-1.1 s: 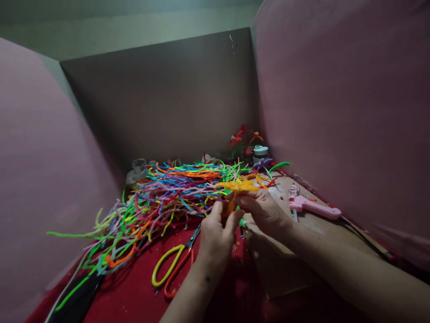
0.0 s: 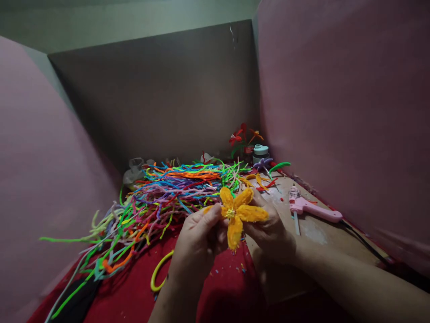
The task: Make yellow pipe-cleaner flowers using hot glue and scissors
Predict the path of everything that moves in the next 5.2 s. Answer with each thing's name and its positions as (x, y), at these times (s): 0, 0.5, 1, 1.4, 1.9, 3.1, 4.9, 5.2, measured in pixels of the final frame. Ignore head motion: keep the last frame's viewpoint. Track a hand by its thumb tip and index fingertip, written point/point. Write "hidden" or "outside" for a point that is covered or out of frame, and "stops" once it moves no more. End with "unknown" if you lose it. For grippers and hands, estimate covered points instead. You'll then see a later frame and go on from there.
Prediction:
yellow pipe-cleaner flower: (233, 212) (232, 208) (234, 206) (235, 203) (239, 195) (233, 190) stops
left hand: (220, 207)/(225, 227) (238, 224)/(236, 238) (240, 223)/(237, 234) (217, 208)/(224, 225) (220, 206)/(216, 205) (233, 212)/(236, 219) (238, 214)/(236, 220) (235, 210)/(237, 218)
right hand: (237, 218)/(237, 230) (237, 216)/(236, 223) (238, 214)/(234, 223) (240, 213)/(237, 223) (239, 206)/(234, 214) (234, 205)/(229, 203) unknown

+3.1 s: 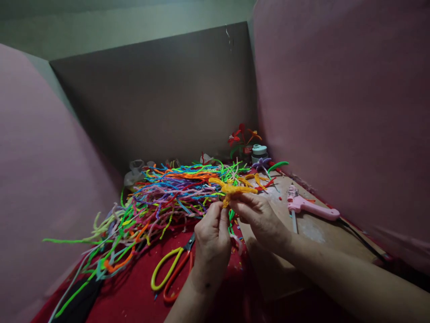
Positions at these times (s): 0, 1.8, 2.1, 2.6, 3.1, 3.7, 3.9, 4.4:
yellow pipe-cleaner flower: (230, 189) (233, 192) (232, 191) (238, 181) (236, 160) (228, 187) (228, 188) (224, 191)
left hand: (230, 210)/(233, 218) (235, 213)/(234, 219) (232, 209)/(235, 217) (221, 204)/(226, 211) (237, 220)/(234, 211) (216, 205)/(221, 211) (227, 210)/(225, 202) (223, 209)/(227, 217)

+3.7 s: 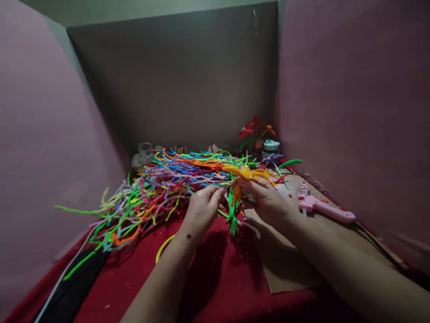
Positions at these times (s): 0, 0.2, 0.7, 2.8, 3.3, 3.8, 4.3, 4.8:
left hand: (227, 193)/(230, 199) (238, 199)/(236, 191) (234, 197)/(237, 207) (236, 194)/(239, 193) (240, 193)/(240, 203) (233, 197)/(238, 205) (239, 192)/(238, 203) (242, 195)/(239, 207)
right hand: (239, 181)/(235, 185) (238, 183)/(234, 185) (235, 189)/(230, 189) (234, 187)/(236, 193) (240, 185)/(236, 184) (236, 187)/(231, 188) (239, 188)/(237, 189) (239, 186)/(237, 187)

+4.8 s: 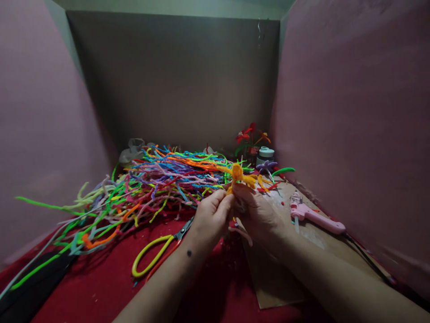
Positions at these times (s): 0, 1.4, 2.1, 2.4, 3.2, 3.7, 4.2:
left hand: (236, 198)/(232, 210) (230, 204)/(233, 200) (233, 194)/(231, 202) (234, 197)/(233, 208) (233, 194)/(230, 201) (232, 201)/(230, 208) unknown

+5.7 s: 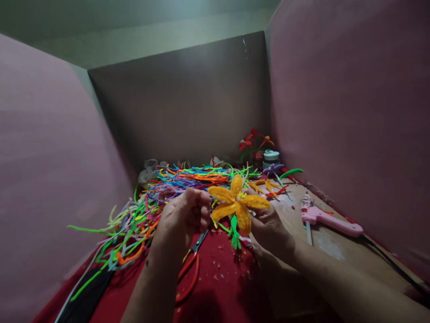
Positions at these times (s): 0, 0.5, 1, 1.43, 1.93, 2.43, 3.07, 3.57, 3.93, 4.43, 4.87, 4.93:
yellow pipe-cleaner flower: (237, 202) (234, 212) (238, 199) (238, 199) (231, 219) (227, 234) (228, 228) (248, 182) (245, 186) (242, 191) (238, 188) (237, 188)
left hand: (199, 189)/(209, 202) (220, 195)/(222, 209) (202, 207)/(200, 230) (239, 219)/(234, 238) (223, 193)/(226, 195) (253, 214)/(251, 222) (255, 206)/(243, 212) (234, 204)/(231, 200) (236, 214)/(236, 206) (227, 214)/(234, 218) (236, 208)/(238, 218) (236, 208)/(236, 218)
right hand: (238, 209)/(231, 204) (234, 219)/(231, 211) (238, 209)/(235, 204) (238, 209)/(237, 206) (234, 223)/(230, 224) (234, 230)/(225, 232) (233, 232)/(221, 232) (244, 199)/(234, 198) (241, 197)/(236, 205) (232, 206)/(228, 205) unknown

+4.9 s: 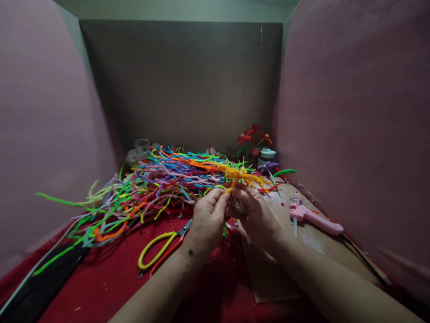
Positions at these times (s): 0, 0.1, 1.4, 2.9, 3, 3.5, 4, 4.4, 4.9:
left hand: (232, 195)/(232, 205) (233, 194)/(231, 205) (231, 196)/(232, 204) (230, 199)/(234, 211) (231, 198)/(234, 211) (224, 206)/(231, 208) (227, 196)/(226, 210) (231, 202)/(232, 210) (229, 197)/(230, 205)

